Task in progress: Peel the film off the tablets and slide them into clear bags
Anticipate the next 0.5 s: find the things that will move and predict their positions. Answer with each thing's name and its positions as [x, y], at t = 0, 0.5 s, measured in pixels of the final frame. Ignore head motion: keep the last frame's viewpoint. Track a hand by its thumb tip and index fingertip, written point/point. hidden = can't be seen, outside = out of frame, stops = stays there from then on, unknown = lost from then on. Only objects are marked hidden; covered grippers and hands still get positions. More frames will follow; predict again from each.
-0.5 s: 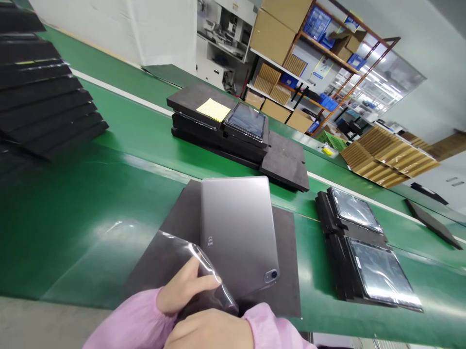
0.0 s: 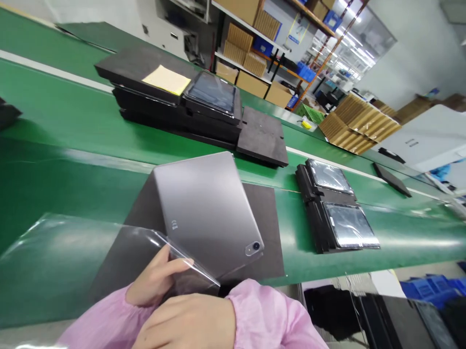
grey tablet: [208, 213] [200, 205]
clear plastic film: [102, 267] [136, 238]
left hand: [197, 255]/[197, 229] [197, 257]/[192, 245]

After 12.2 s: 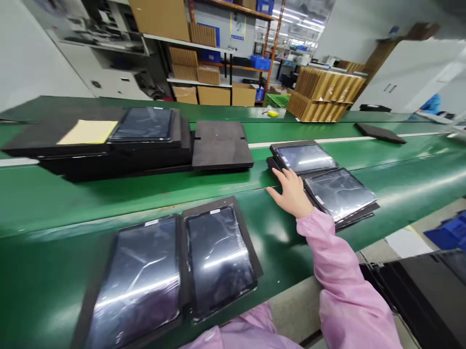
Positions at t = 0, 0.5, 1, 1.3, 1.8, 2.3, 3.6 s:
clear screen film with label: [140, 281] [140, 281] [140, 281] [145, 279] [138, 326] [147, 325] [136, 270]
right hand: [269, 187]/[272, 169] [227, 217]/[227, 195] [177, 224]/[179, 215] [171, 219]/[170, 219] [163, 314]/[169, 321] [166, 277]/[191, 275] [174, 201]/[167, 199]

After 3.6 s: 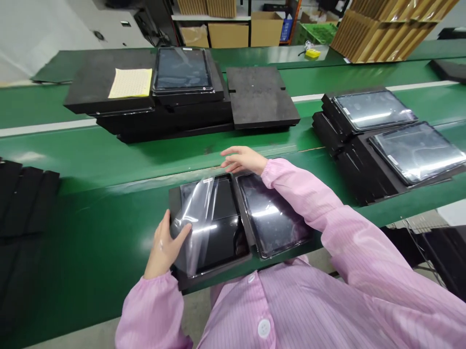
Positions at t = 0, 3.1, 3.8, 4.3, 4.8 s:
clear screen film with label: [200, 218] [211, 227] stops
clear screen film with label: [271, 211] [271, 211] [271, 211] [271, 211] [266, 201]

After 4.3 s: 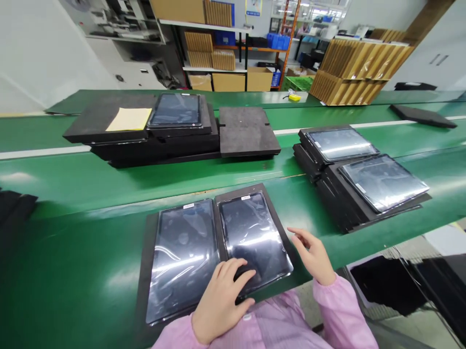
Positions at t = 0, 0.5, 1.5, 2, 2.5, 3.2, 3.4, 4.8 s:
grey tablet: [182, 259] [182, 259] [182, 259] [189, 254] [185, 260] [183, 265] [177, 256] [204, 218]
grey tablet: [253, 239] [253, 239] [253, 239] [254, 242] [253, 239] [217, 243] [215, 233] [226, 195]
clear screen film with label: [182, 259] [182, 259] [182, 259] [189, 254] [185, 260] [163, 272] [158, 262] hidden
clear screen film with label: [253, 239] [245, 229] [199, 283] [256, 241] [255, 238] [222, 239] [220, 229] [225, 215]
left hand: [249, 289]/[253, 275] [229, 267]/[233, 272] [237, 264]/[224, 238] [188, 259]/[163, 247] [168, 257]/[170, 253] [169, 255]/[182, 249] [176, 248]/[182, 239] [139, 196]/[182, 192]
right hand: [291, 235]/[284, 230] [291, 235]/[283, 231] [261, 304]/[228, 317] [277, 241]/[277, 233] [262, 235]/[271, 228] [231, 237]/[226, 223] [230, 225]/[230, 209] [228, 212]/[226, 203]

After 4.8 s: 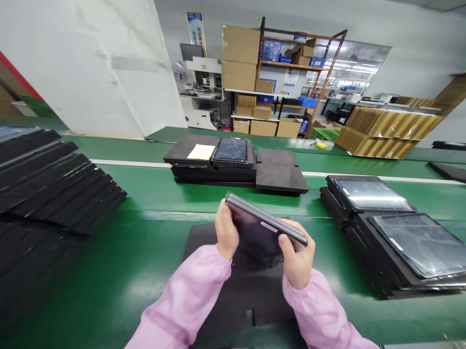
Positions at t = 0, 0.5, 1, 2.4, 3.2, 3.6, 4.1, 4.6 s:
grey tablet: [262, 230] [269, 248] [265, 235] [262, 226] [264, 229] [264, 232] [269, 243] [274, 243]
grey tablet: [267, 219] [279, 251] [273, 237] [269, 227] [272, 230] [271, 234] [281, 245] [289, 247]
clear screen film with label: [258, 238] [264, 247] [262, 236] [258, 231] [260, 233] [261, 236] [266, 242] [269, 242]
left hand: [225, 206]/[237, 210] [268, 195]/[273, 209] [258, 184]/[263, 200] [253, 179]/[262, 192] [255, 181]/[262, 195] [256, 182]/[260, 198] [267, 191]/[273, 206] [259, 183]/[261, 196]
right hand: [277, 230]/[274, 224] [275, 226]/[270, 206] [276, 215]/[266, 200] [273, 220]/[264, 199] [273, 227]/[268, 202] [273, 233]/[269, 205] [273, 238]/[272, 204] [279, 235]/[277, 199]

